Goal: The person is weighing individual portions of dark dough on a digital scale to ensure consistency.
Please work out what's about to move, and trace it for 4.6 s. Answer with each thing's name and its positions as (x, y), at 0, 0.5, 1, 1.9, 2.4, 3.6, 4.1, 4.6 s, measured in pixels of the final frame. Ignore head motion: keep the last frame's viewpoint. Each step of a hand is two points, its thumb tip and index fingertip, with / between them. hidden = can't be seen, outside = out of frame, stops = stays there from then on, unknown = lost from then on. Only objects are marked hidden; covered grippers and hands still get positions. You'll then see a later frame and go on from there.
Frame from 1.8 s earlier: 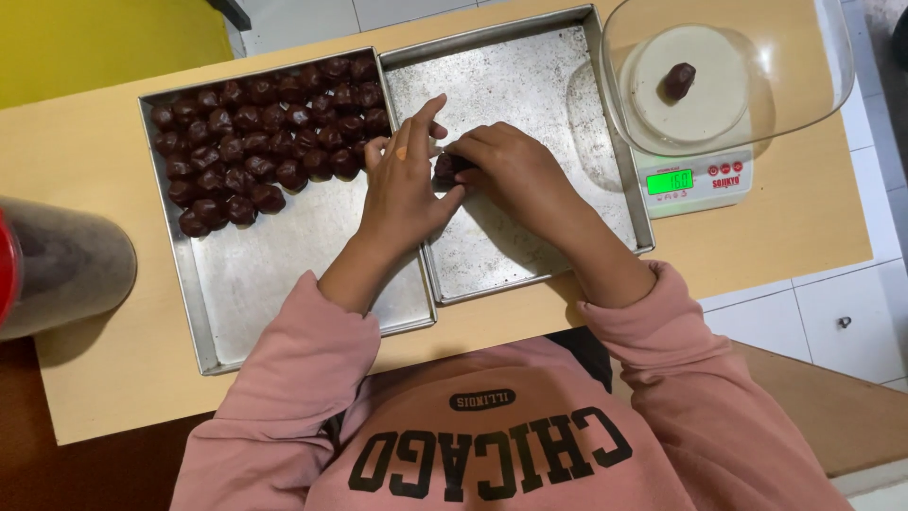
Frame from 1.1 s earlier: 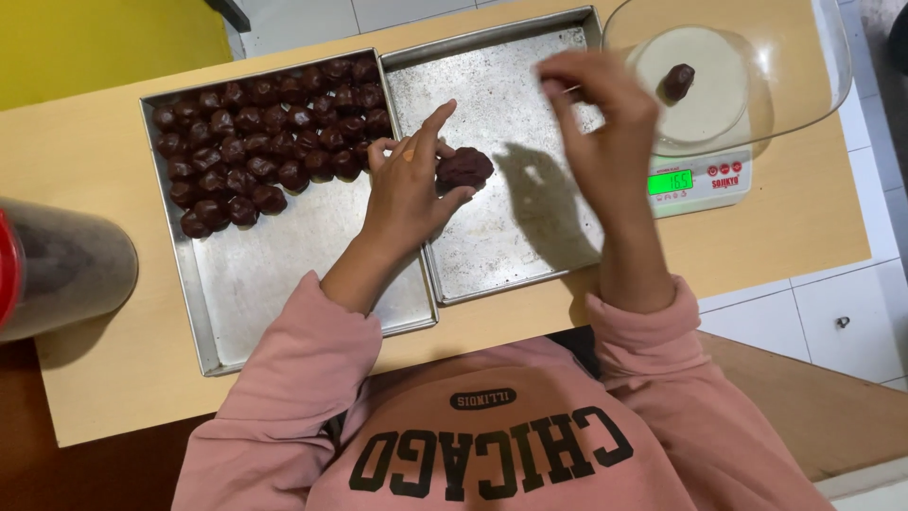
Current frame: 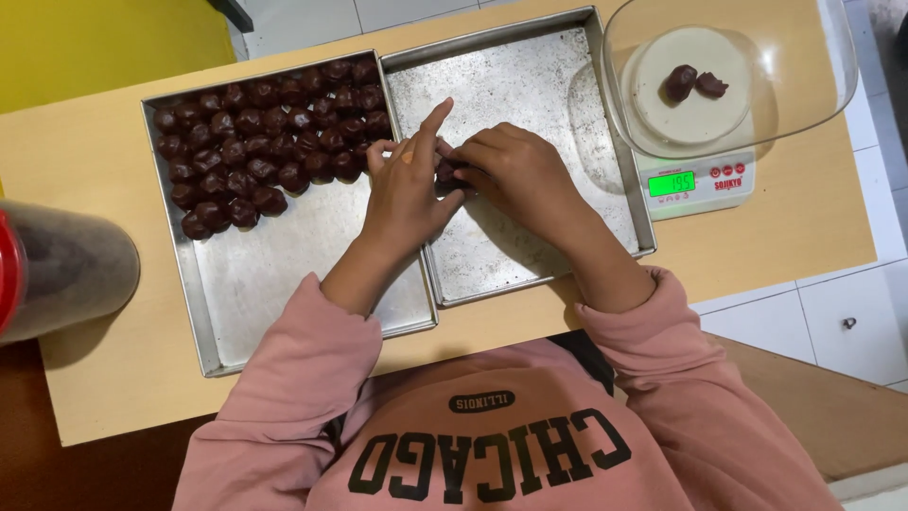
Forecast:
dark dough ball: (680, 84) (680, 84) (680, 84) (583, 52) hidden hidden (292, 187) (290, 202)
left hand: (460, 192)/(448, 103) (464, 194)/(451, 107) (488, 203)/(457, 107) (478, 183)/(455, 110) (477, 182)/(459, 111) (479, 167)/(463, 109) (306, 200)/(297, 163) (310, 213)/(294, 197)
right hand: (463, 170)/(457, 163) (466, 172)/(464, 162) (683, 56)/(737, 30) (618, 27)/(589, 26) (541, 65)/(550, 135) (561, 80)/(531, 143) (460, 142)/(470, 77) (446, 201)/(433, 157)

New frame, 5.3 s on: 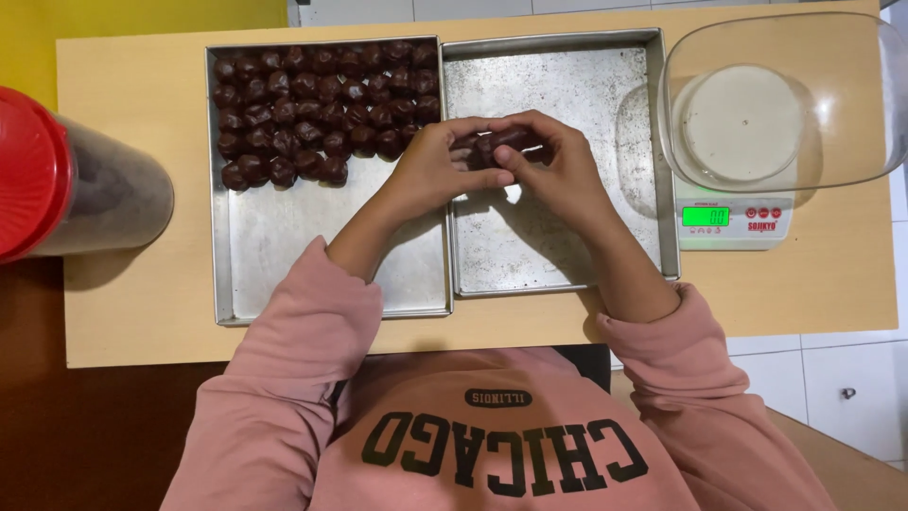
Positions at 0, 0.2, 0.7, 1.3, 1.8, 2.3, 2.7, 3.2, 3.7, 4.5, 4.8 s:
large lump of dark dough: (497, 146) (492, 149) (486, 152) (488, 145) (481, 137) (490, 147) (490, 165) stops
dark dough ball: hidden hidden hidden (552, 108) (522, 135) (560, 115) (550, 121) (541, 120) (533, 148) (529, 127) (563, 130)
left hand: (514, 184)/(513, 128) (509, 183)/(498, 117) (509, 184)/(493, 142) (504, 164)/(491, 133) (501, 154)/(493, 123) (508, 168)/(499, 134) (501, 182)/(504, 138) (497, 178)/(498, 120) (490, 187)/(495, 112) (493, 183)/(493, 105) (495, 183)/(491, 99)
right hand: (493, 151)/(490, 129) (617, 80)/(742, 47) (489, 150)/(486, 133) (552, 105)/(540, 82) (497, 145)/(494, 119) (550, 101)/(544, 85) (581, 82)/(533, 98) (515, 121)/(515, 99) (500, 151)/(497, 141) (548, 98)/(523, 90) (574, 93)/(555, 108)

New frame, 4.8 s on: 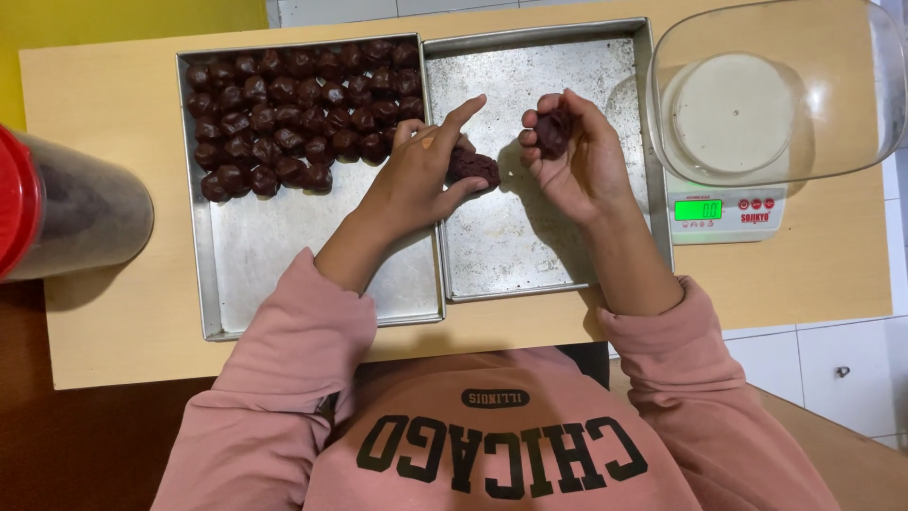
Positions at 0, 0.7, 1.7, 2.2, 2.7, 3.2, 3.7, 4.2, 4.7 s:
dark dough ball: (553, 132) hidden (758, 116) (758, 116) (758, 116) (758, 116) (758, 116) (758, 116) (763, 107)
left hand: (486, 187)/(479, 102) (488, 188)/(487, 112) (481, 182)/(475, 113) (495, 185)/(495, 127) (502, 181)/(500, 137) (496, 180)/(495, 139) (499, 169)/(497, 146) (482, 171)/(484, 160) (492, 180)/(493, 161)
right hand: (564, 94)/(545, 110) (590, 77)/(587, 131) (488, 167)/(486, 134) (503, 153)/(497, 147) (508, 144)/(507, 133) (528, 124)/(514, 107) (492, 159)/(497, 140) (806, 58)/(806, 42) (748, 124)/(756, 104)

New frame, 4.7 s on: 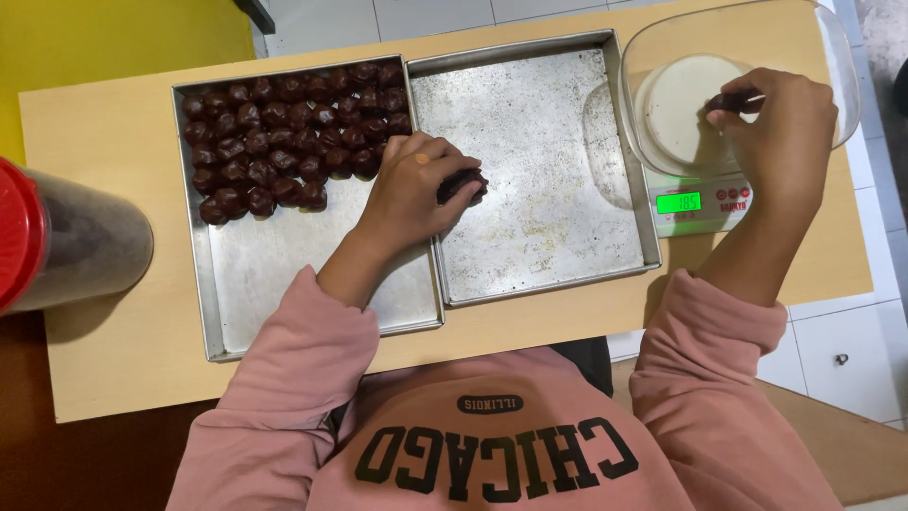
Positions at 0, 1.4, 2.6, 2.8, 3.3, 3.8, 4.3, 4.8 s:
dark dough ball: (726, 102) hidden (726, 106) (726, 106) (727, 105) (467, 154) (452, 142) (462, 156)
left hand: (479, 186)/(478, 168) (475, 188)/(477, 168) (461, 181)/(454, 158) (452, 168)/(448, 154) (459, 166)/(462, 159) (479, 170)/(476, 136) (450, 137)/(452, 113) (464, 157)/(455, 117)
right hand: (716, 120)/(722, 101) (657, 56)/(622, 119) (464, 192)/(460, 168) (461, 197)/(460, 179) (715, 120)/(737, 80) (467, 170)/(471, 140) (506, 125)/(504, 115) (465, 167)/(455, 143)

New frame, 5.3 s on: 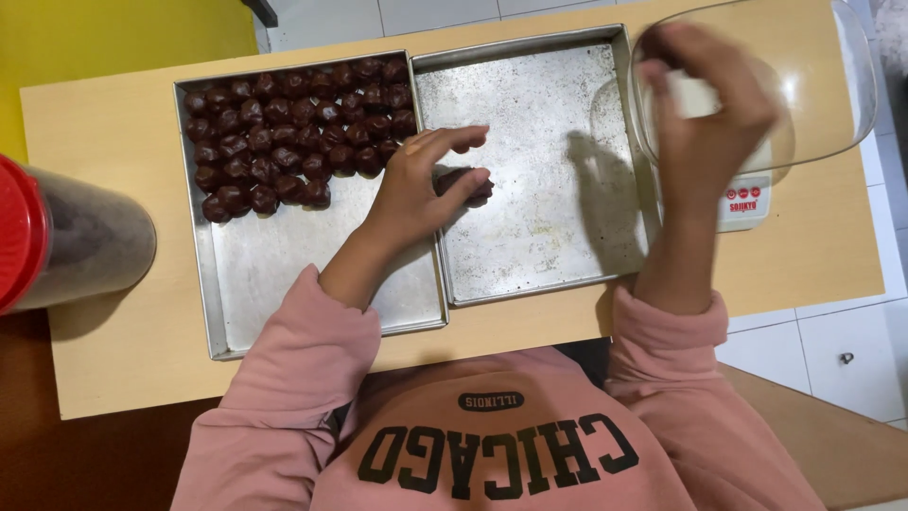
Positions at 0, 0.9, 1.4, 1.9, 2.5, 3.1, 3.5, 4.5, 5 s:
large lump of dark dough: (467, 187) (470, 181) (475, 173) (480, 193) (477, 202) (477, 202) (482, 179) (483, 168) (490, 186)
dark dough ball: (658, 47) (750, 95) (750, 95) (750, 95) (595, 90) (344, 191) stops
oblong piece of dark dough: hidden hidden hidden hidden hidden hidden hidden (567, 113) (625, 100)
left hand: (487, 174)/(488, 133) (474, 209)/(473, 171) (477, 195)/(478, 150) (489, 219)/(489, 180) (494, 175)/(482, 110) (346, 187)/(350, 176) (474, 188)/(467, 136) (502, 171)/(508, 152) (511, 199)/(518, 175)
right hand: (642, 49)/(660, 36) (478, 160)/(471, 141) (473, 162)/(465, 125) (649, 44)/(656, 25) (573, 111)/(602, 63) (478, 168)/(481, 120) (475, 202)/(463, 149) (581, 90)/(558, 87) (578, 86)/(571, 139)

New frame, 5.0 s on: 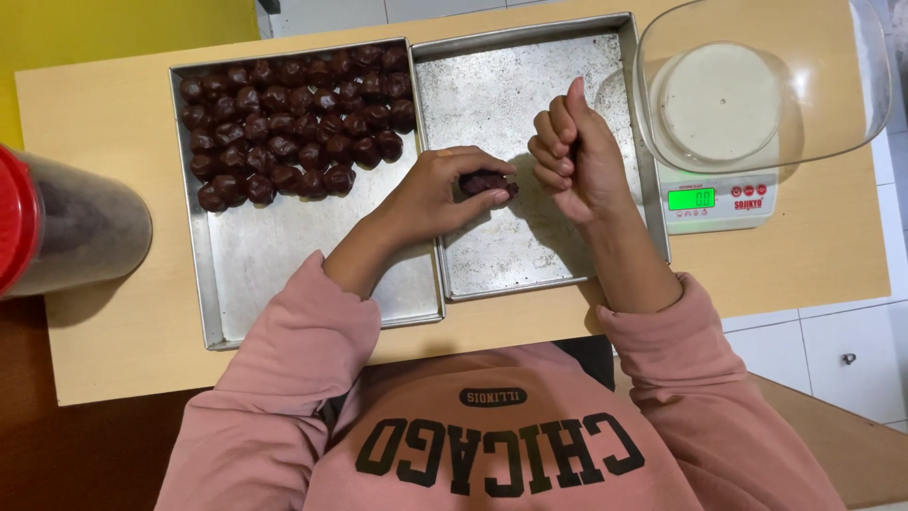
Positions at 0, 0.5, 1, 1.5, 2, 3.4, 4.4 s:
large lump of dark dough: (487, 183) (488, 184) (488, 185) (471, 142) (462, 134) (466, 142) (482, 166)
oblong piece of dark dough: (625, 97) (693, 83) (734, 85) stops
left hand: (508, 197)/(515, 172) (509, 197)/(514, 175) (511, 198)/(516, 173) (482, 147)/(475, 120) (464, 128)/(461, 117) (489, 147)/(477, 111) (499, 180)/(500, 133)
right hand: (577, 82)/(569, 137) (722, 32)/(705, 37) outside/(833, 12) (465, 169)/(473, 118) (480, 146)/(491, 104) (522, 142)/(494, 92) (704, 94)/(736, 53)

